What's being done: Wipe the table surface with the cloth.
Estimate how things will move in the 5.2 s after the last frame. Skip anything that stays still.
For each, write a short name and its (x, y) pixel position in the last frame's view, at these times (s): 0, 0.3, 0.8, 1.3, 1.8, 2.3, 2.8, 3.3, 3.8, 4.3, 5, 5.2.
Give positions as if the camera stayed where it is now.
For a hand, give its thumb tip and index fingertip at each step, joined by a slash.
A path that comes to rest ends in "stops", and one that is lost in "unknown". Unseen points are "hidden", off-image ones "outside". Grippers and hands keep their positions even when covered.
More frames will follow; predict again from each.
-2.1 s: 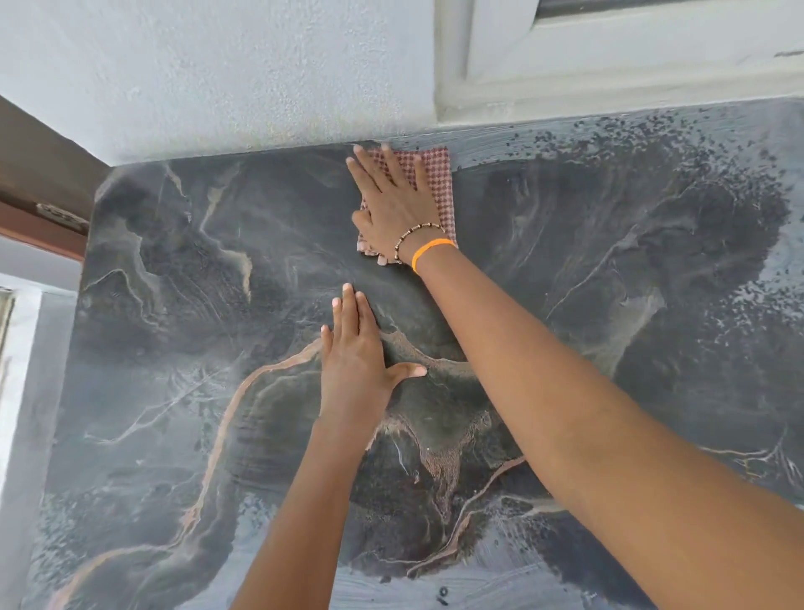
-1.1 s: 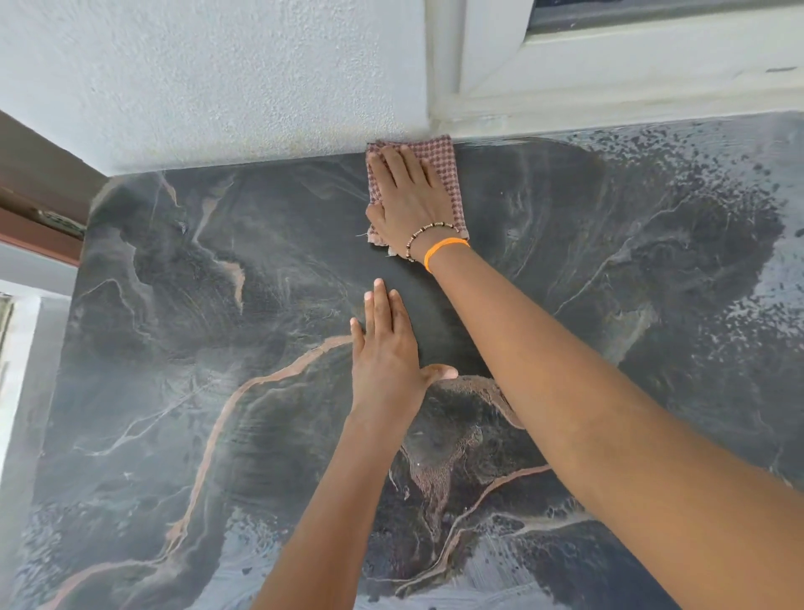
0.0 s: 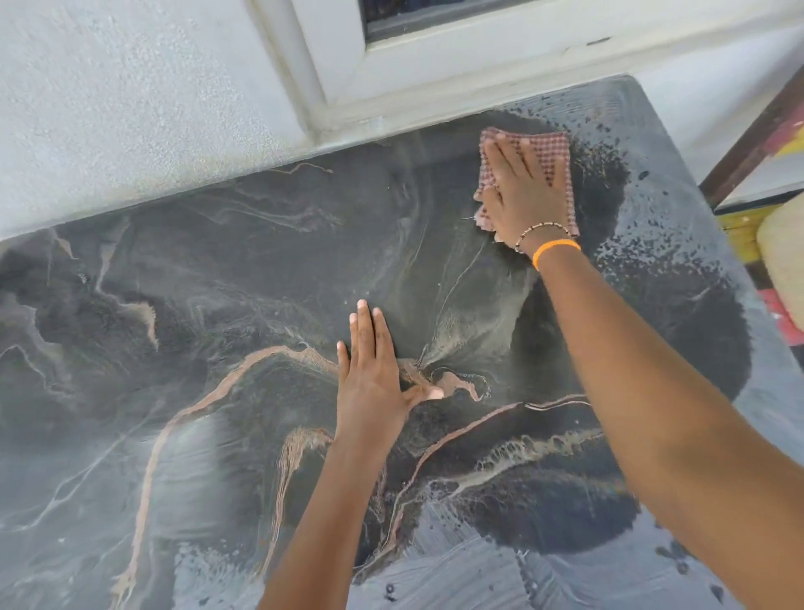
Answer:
red checkered cloth: (528, 184) (591, 267) (483, 343) (601, 395) (739, 290) (602, 205) (613, 217) (597, 125) (561, 177) (652, 141) (516, 253) (678, 238)
left hand: (441, 377)/(371, 301) (441, 379)/(370, 301) (429, 450)/(357, 362) (476, 433)/(419, 352) (563, 367)/(515, 289) (588, 331)/(522, 274) (582, 304)/(521, 230) (582, 306)/(519, 231) (581, 304)/(520, 230) (585, 301)/(520, 228) (579, 447)/(474, 371) (574, 446)/(470, 367)
right hand: (488, 188)/(490, 143) (545, 259)/(570, 212) (455, 360)/(432, 313) (549, 377)/(586, 333) (694, 289)/(716, 242) (566, 225)/(556, 177) (572, 233)/(574, 181) (562, 135)/(561, 91) (524, 198)/(521, 148) (622, 136)/(635, 93) (490, 292)/(466, 245) (636, 253)/(637, 202)

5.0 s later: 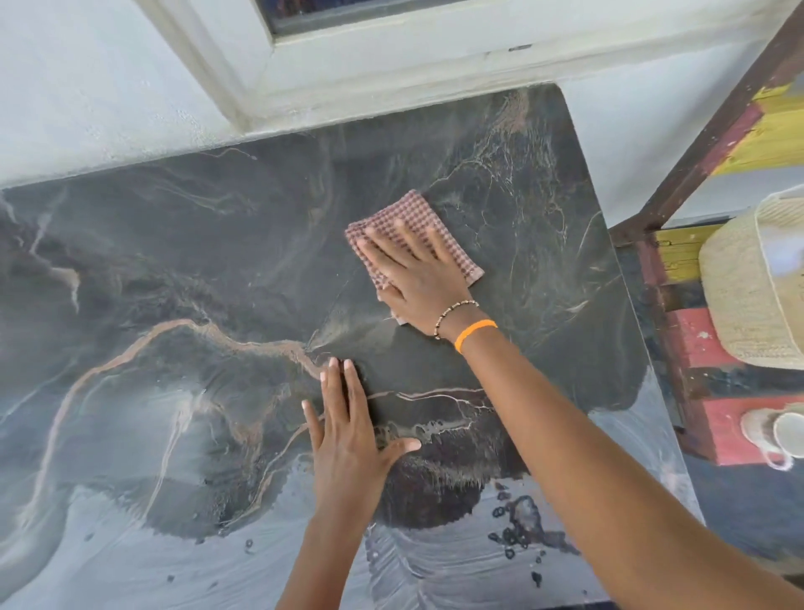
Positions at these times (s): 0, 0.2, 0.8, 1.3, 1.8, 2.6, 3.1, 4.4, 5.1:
red checkered cloth: (412, 252) (567, 250) (391, 390) (655, 443) (325, 424) (200, 500) outside outside (62, 609)
left hand: (425, 435)/(342, 358) (422, 434)/(345, 353) (374, 512)/(314, 431) (405, 532)/(357, 442) (259, 529)/(187, 481) (113, 578)/(34, 553) outside outside outside
right hand: (385, 287)/(364, 240) (528, 261)/(534, 212) (364, 427)/(343, 378) (608, 430)/(639, 388) (283, 444)/(289, 392) (169, 527)/(154, 475) outside outside (46, 609)/(46, 556)

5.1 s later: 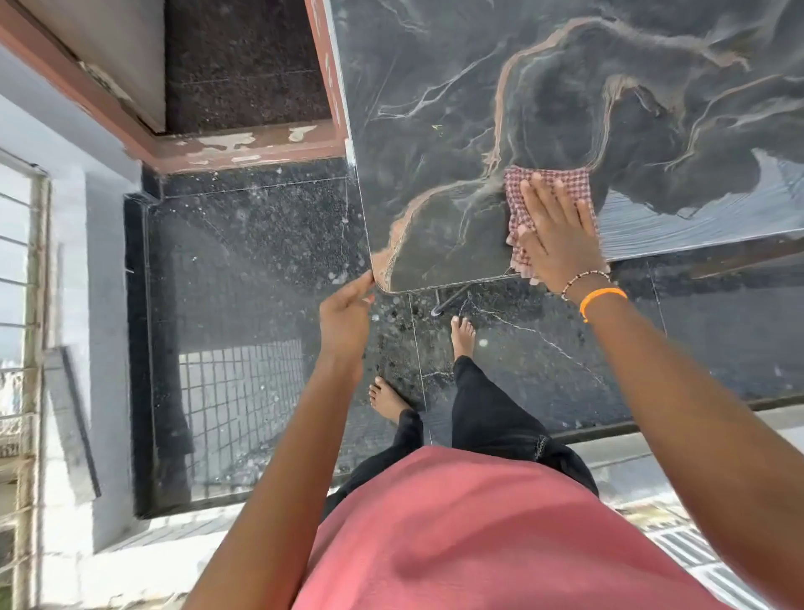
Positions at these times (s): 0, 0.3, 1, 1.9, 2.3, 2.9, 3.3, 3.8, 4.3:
red checkered cloth: (553, 223) (511, 246) (665, 201) (621, 181) outside (679, 170) outside (755, 193) outside
left hand: (367, 309)/(382, 273) (358, 326)/(380, 275) (517, 274)/(516, 252) (565, 271)/(560, 235) (635, 264)/(633, 235) (644, 263)/(637, 228) (707, 248)/(704, 216) (712, 247)/(715, 211) (792, 231)/(794, 205)
right hand: (527, 231)/(528, 186) (476, 246)/(499, 203) (633, 208)/(639, 166) (594, 204)/(587, 157) outside (652, 190)/(648, 147) outside (721, 204)/(727, 161) outside

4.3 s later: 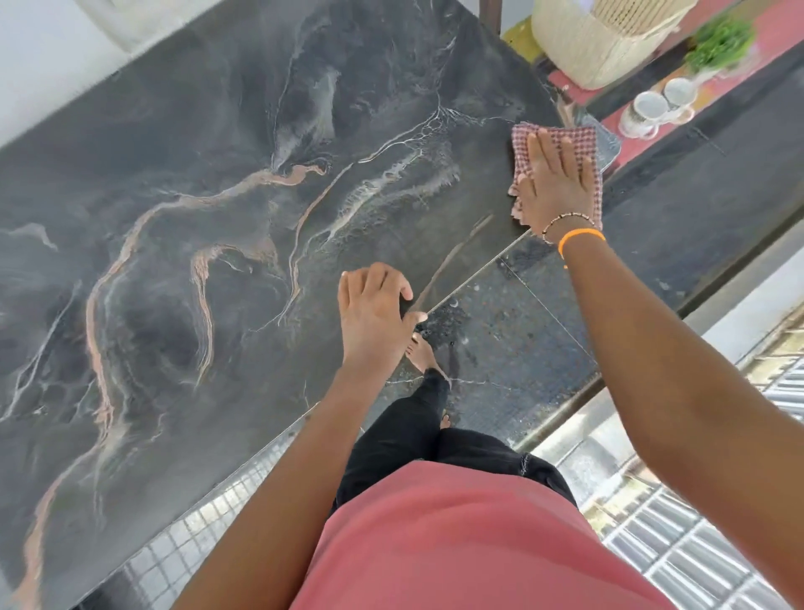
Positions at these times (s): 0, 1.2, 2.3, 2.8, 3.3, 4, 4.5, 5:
red checkered cloth: (557, 176) (589, 144) (509, 153) (378, 295) (517, 189) (642, 119) outside outside
left hand: (420, 315)/(402, 296) (515, 250)/(502, 163) (486, 253)/(405, 227) (398, 351)/(307, 328) (456, 296)/(393, 251) (649, 134)/(606, 89) (678, 2)/(673, 9) outside
right hand: (527, 182)/(534, 138) (557, 172)/(566, 131) (479, 187)/(464, 145) (379, 336)/(339, 311) (496, 224)/(472, 189) (653, 103)/(636, 101) outside outside

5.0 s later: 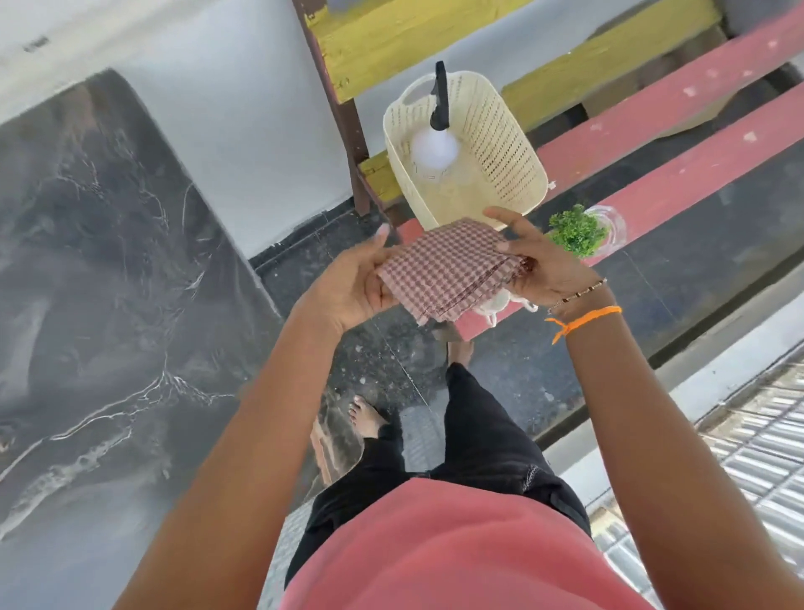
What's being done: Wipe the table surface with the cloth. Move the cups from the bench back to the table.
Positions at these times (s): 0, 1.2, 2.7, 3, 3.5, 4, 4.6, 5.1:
red checkered cloth: (450, 269) (465, 196) stops
white cup: (491, 303) (491, 303) (461, 294) (350, 337) outside outside outside outside
white cup: (521, 298) (521, 298) (506, 273) (408, 301) (71, 553) outside outside outside
left hand: (396, 233)/(414, 258) (468, 201)/(466, 196) (463, 311)/(483, 321) (373, 362)/(396, 380) outside outside outside outside
right hand: (489, 249)/(477, 217) (500, 193)/(474, 176) (508, 291)/(508, 313) (414, 326)/(420, 358) (112, 553)/(127, 596) outside outside outside

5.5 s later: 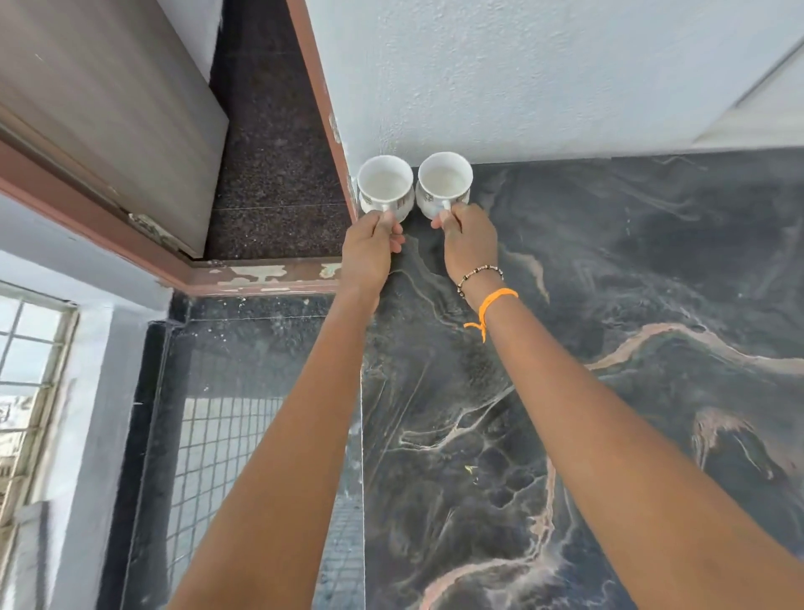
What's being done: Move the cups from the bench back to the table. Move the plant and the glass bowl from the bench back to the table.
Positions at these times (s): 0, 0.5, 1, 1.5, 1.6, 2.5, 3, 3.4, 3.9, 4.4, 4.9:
left hand: (386, 212)/(399, 234) (465, 291)/(471, 299) outside outside outside outside outside outside outside outside outside
right hand: (449, 217)/(435, 225) (523, 257)/(513, 259) outside outside outside outside outside outside outside outside outside

